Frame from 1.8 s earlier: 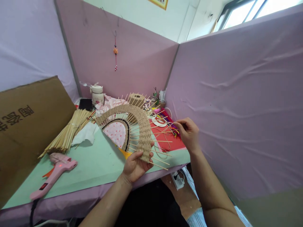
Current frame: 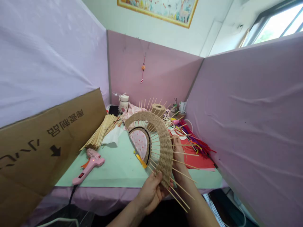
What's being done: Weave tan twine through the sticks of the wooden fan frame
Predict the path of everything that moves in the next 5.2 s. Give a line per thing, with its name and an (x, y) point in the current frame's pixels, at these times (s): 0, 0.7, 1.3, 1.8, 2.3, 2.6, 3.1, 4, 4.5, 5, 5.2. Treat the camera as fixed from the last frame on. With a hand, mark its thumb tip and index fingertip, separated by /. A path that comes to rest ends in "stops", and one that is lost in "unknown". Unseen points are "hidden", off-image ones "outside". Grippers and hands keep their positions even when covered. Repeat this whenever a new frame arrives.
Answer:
woven wooden fan frame: (151, 140) (154, 141) (158, 140) (156, 137) (155, 136) (154, 137) stops
tan twine strand: (176, 150) (176, 147) hidden hidden (169, 140) (168, 142) (168, 143) (170, 150) (171, 150) (173, 152) (174, 152)
left hand: (162, 170)/(164, 171) (157, 186)/(155, 187) (176, 153)/(165, 136) (167, 145)/(162, 129) (164, 145)/(162, 132) (163, 145)/(160, 134) (166, 144)/(160, 133) (164, 144)/(159, 132) stops
right hand: (174, 134)/(169, 138) (179, 138)/(176, 142) (184, 144)/(177, 138) (174, 136)/(170, 135) (169, 135)/(170, 137) (166, 136)/(166, 138) (166, 136)/(166, 139) (169, 137)/(169, 139) (170, 137)/(170, 139) (178, 144)/(182, 145) (183, 145)/(181, 145)

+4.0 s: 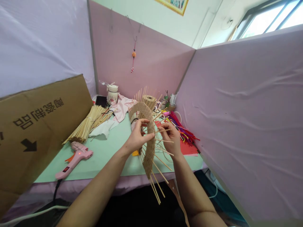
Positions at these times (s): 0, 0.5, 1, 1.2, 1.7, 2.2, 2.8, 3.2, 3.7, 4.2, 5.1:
tan twine strand: (160, 140) (160, 140) (162, 141) (163, 141) (161, 130) (170, 144) (170, 144) (168, 143) (156, 135) (159, 133) (165, 141)
left hand: (154, 134)/(149, 123) (153, 134)/(149, 123) (153, 134)/(147, 123) (152, 134)/(147, 123) (153, 136)/(148, 124) (153, 143)/(149, 125) (148, 142)/(146, 124) (151, 138)/(144, 126) (150, 141)/(145, 126) (151, 143)/(147, 129) (148, 141)/(147, 127)
right hand: (159, 127)/(159, 130) (160, 127)/(160, 130) (167, 133)/(171, 134) (172, 134)/(170, 134) (163, 124)/(163, 126) (153, 125)/(153, 126) (150, 125)/(150, 127) (149, 126)/(149, 128) (160, 127)/(160, 128) (169, 122)/(167, 117) (148, 121)/(151, 118)

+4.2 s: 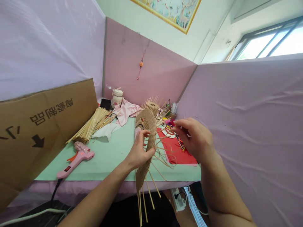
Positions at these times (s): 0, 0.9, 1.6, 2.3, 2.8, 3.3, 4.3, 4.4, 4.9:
tan twine strand: (164, 139) (167, 147) (158, 142) (161, 123) (160, 112) (161, 114) (159, 125) (159, 125) (157, 127)
left hand: (154, 148)/(150, 134) (151, 146)/(150, 133) (153, 135)/(145, 124) (153, 135)/(146, 125) (153, 134)/(146, 126) (153, 135)/(147, 126) (155, 132)/(152, 118) (154, 133)/(154, 120) (149, 136)/(151, 125)
right hand: (174, 129)/(173, 124) (152, 126)/(154, 124) (154, 124)/(156, 123) (169, 112)/(172, 109) (165, 106)/(167, 104) (166, 109)/(166, 109) (150, 120)/(151, 122) stops

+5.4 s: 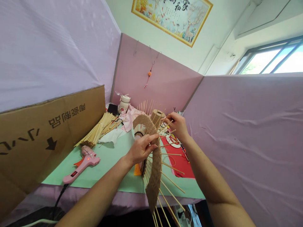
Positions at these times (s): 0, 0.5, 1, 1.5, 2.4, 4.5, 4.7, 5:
woven wooden fan frame: (150, 149) (150, 149) (151, 149) (149, 150) (150, 152) (155, 153) stops
tan twine strand: (164, 126) (166, 119) (162, 120) (159, 125) (162, 111) hidden hidden hidden
left hand: (156, 145)/(158, 135) (157, 145)/(159, 136) (158, 146)/(160, 136) (156, 138)/(156, 127) (159, 138)/(160, 129) (158, 142)/(157, 130) (157, 143)/(158, 132) (148, 128)/(148, 121)
right hand: (163, 118)/(167, 122) (170, 109)/(172, 111) (161, 113)/(162, 115) (153, 122)/(154, 123) (165, 103)/(165, 105) unknown

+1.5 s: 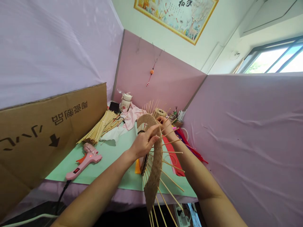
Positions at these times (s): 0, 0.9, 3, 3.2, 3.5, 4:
woven wooden fan frame: (151, 149) (152, 150) (157, 152) stops
tan twine strand: (160, 124) (164, 110) hidden hidden hidden (154, 116)
left hand: (159, 136)/(159, 126) (161, 137)/(162, 128) (160, 141)/(159, 129) (159, 142)/(160, 130) (150, 126)/(150, 120) (151, 124)/(153, 120)
right hand: (155, 121)/(155, 122) (168, 101)/(167, 104) unknown

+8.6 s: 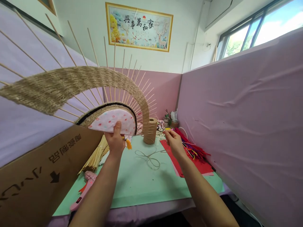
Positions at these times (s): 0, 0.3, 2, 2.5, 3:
woven wooden fan frame: (105, 101) (119, 96) hidden (138, 134) (139, 134)
tan twine strand: (152, 154) (170, 161) (176, 171) (173, 173) (179, 174)
left hand: (120, 120)/(115, 122) (128, 121)/(120, 118) unknown
right hand: (165, 130)/(163, 133) (180, 138)/(177, 140) (192, 149)/(189, 145) (167, 140)/(167, 142) (177, 153)/(174, 151)

